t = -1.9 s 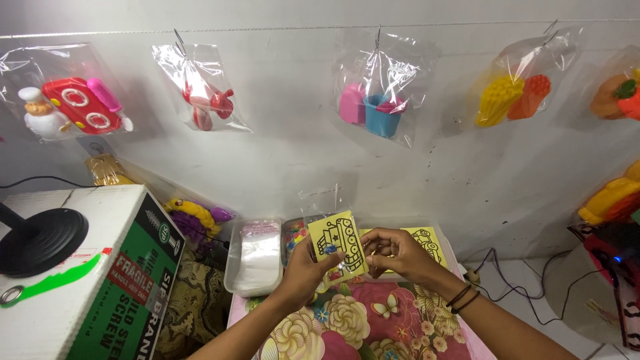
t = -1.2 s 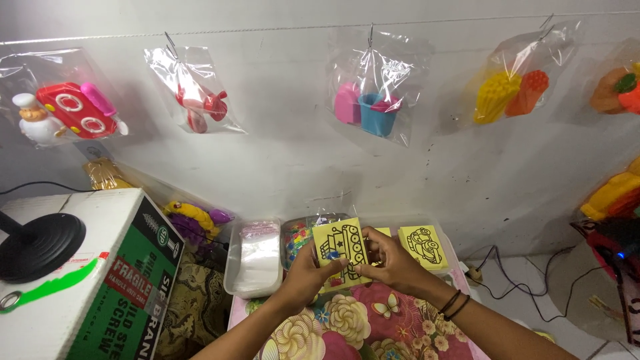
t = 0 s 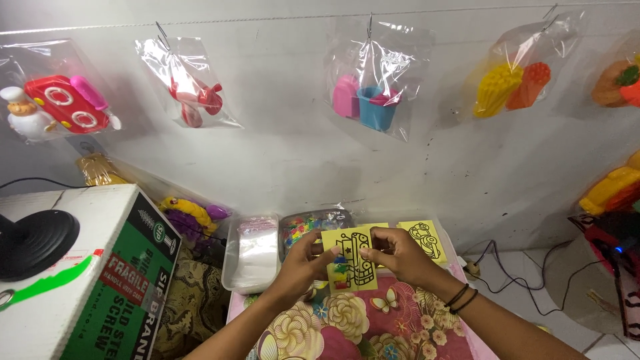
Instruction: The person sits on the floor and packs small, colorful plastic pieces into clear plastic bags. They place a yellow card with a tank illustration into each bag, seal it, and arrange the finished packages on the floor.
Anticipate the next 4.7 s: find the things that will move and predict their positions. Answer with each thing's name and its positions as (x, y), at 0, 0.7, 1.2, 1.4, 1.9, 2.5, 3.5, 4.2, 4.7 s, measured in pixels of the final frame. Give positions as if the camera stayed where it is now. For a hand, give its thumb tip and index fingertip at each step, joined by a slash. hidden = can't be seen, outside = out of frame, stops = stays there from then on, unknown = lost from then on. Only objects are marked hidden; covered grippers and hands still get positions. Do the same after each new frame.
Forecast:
clear bag with yellow tank card and colorful pieces: (350, 259) (350, 264) (354, 270) (353, 271) (353, 271) (354, 262) (359, 255) (366, 260) (373, 265)
left hand: (335, 250)/(332, 236) (336, 252)/(336, 243) (329, 241)/(331, 244) (330, 241)/(330, 248) (329, 240)/(329, 240) (325, 239)/(313, 236) (335, 244)/(336, 228) (338, 251)/(337, 247) (345, 243)/(342, 223)
right hand: (364, 253)/(379, 259) (362, 253)/(368, 252) (370, 248)/(361, 244) (369, 250)/(361, 245) (370, 249)/(364, 246) (371, 255)/(369, 207) (379, 248)/(372, 236) (387, 248)/(385, 247) (391, 245)/(388, 246)

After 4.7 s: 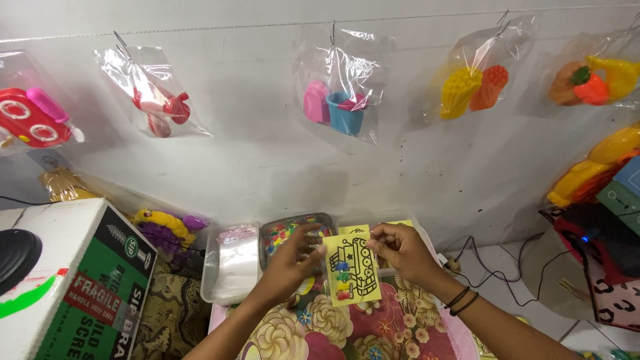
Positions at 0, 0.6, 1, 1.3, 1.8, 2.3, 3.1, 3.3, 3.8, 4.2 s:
clear bag with yellow tank card and colorful pieces: (352, 268) (343, 261) (335, 261) (330, 256) (326, 250) (327, 248) (331, 256) (335, 261) (326, 249) (326, 249)
left hand: (323, 248)/(320, 228) (326, 258)/(327, 239) (320, 257)/(320, 238) (312, 256)/(311, 235) (308, 251)/(306, 231) (309, 250)/(306, 231) (314, 256)/(313, 236) (318, 260)/(319, 240) (309, 249)/(306, 230) (310, 250)/(306, 232)
right hand: (370, 246)/(367, 248) (365, 257)/(352, 233) (350, 257)/(344, 232) (343, 260)/(336, 227) (345, 276)/(328, 222) (349, 279)/(328, 228) (351, 257)/(341, 211) (342, 257)/(341, 211) (337, 278)/(333, 214) (342, 276)/(329, 219)

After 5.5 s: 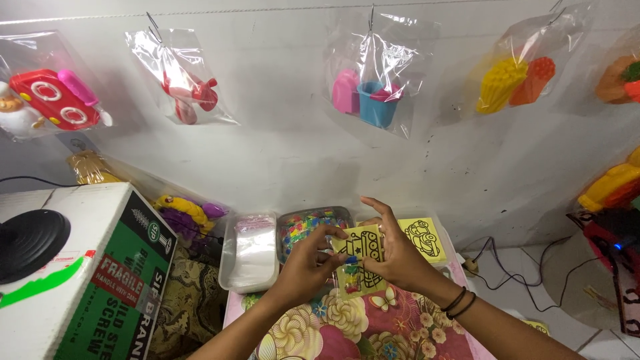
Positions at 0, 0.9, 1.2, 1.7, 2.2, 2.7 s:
left hand: (345, 258)/(344, 238) (341, 257)/(340, 234) (333, 248)/(332, 226) (332, 243)/(330, 244) (326, 242)/(329, 245) (326, 245)/(329, 257)
right hand: (367, 264)/(363, 199) (368, 241)/(364, 203) (369, 242)/(365, 209) (368, 239)/(370, 242) (371, 240)/(375, 246) (373, 241)/(374, 247)

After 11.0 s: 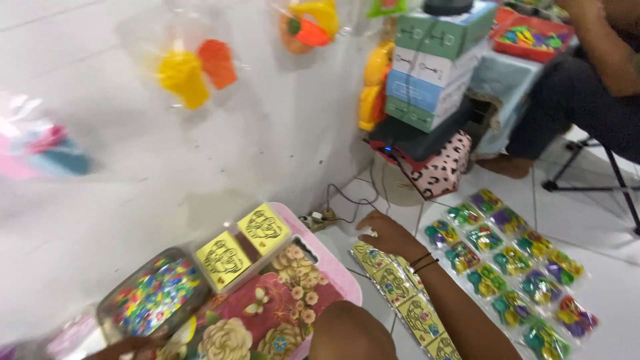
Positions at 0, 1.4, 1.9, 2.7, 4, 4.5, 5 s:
empty clear plastic bag: hidden (117, 331) (134, 324) (118, 335) (190, 286) (179, 287) (177, 290)
right hand: (362, 240)/(357, 231) (254, 298)/(258, 294) (257, 297)/(260, 292) (261, 293)/(264, 291) (201, 264)/(211, 265) (202, 265)/(202, 268) (195, 266)/(197, 264)

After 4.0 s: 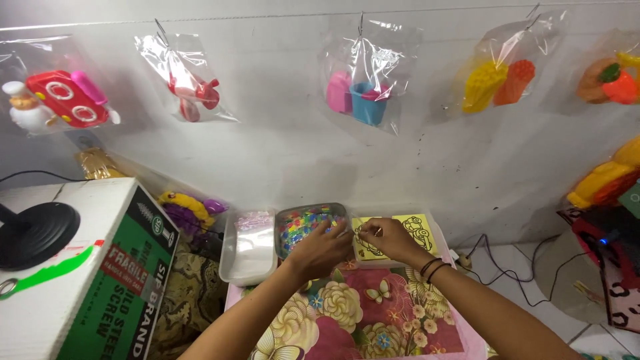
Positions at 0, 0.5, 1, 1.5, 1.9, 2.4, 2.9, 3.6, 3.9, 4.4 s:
empty clear plastic bag: (343, 243) (336, 239) (335, 239) (335, 243) (337, 262) (335, 260) (330, 257) (331, 254) (331, 263) (332, 266)
left hand: (332, 258)/(349, 244) (329, 242)/(325, 208) (319, 237)/(315, 240) (324, 243)/(319, 244) (330, 249)/(328, 252) (326, 244)/(324, 251) (326, 241)/(329, 238) (325, 245)/(327, 230) (326, 249)/(332, 235) (327, 248)/(335, 233)
right hand: (362, 233)/(364, 238) (357, 233)/(354, 235) (356, 231)/(356, 231) (354, 244)/(346, 235) (350, 246)/(345, 261) (353, 250)/(343, 251) (353, 247)/(344, 254) (363, 235)/(347, 256) (366, 240)/(348, 245) (365, 240)/(347, 253)

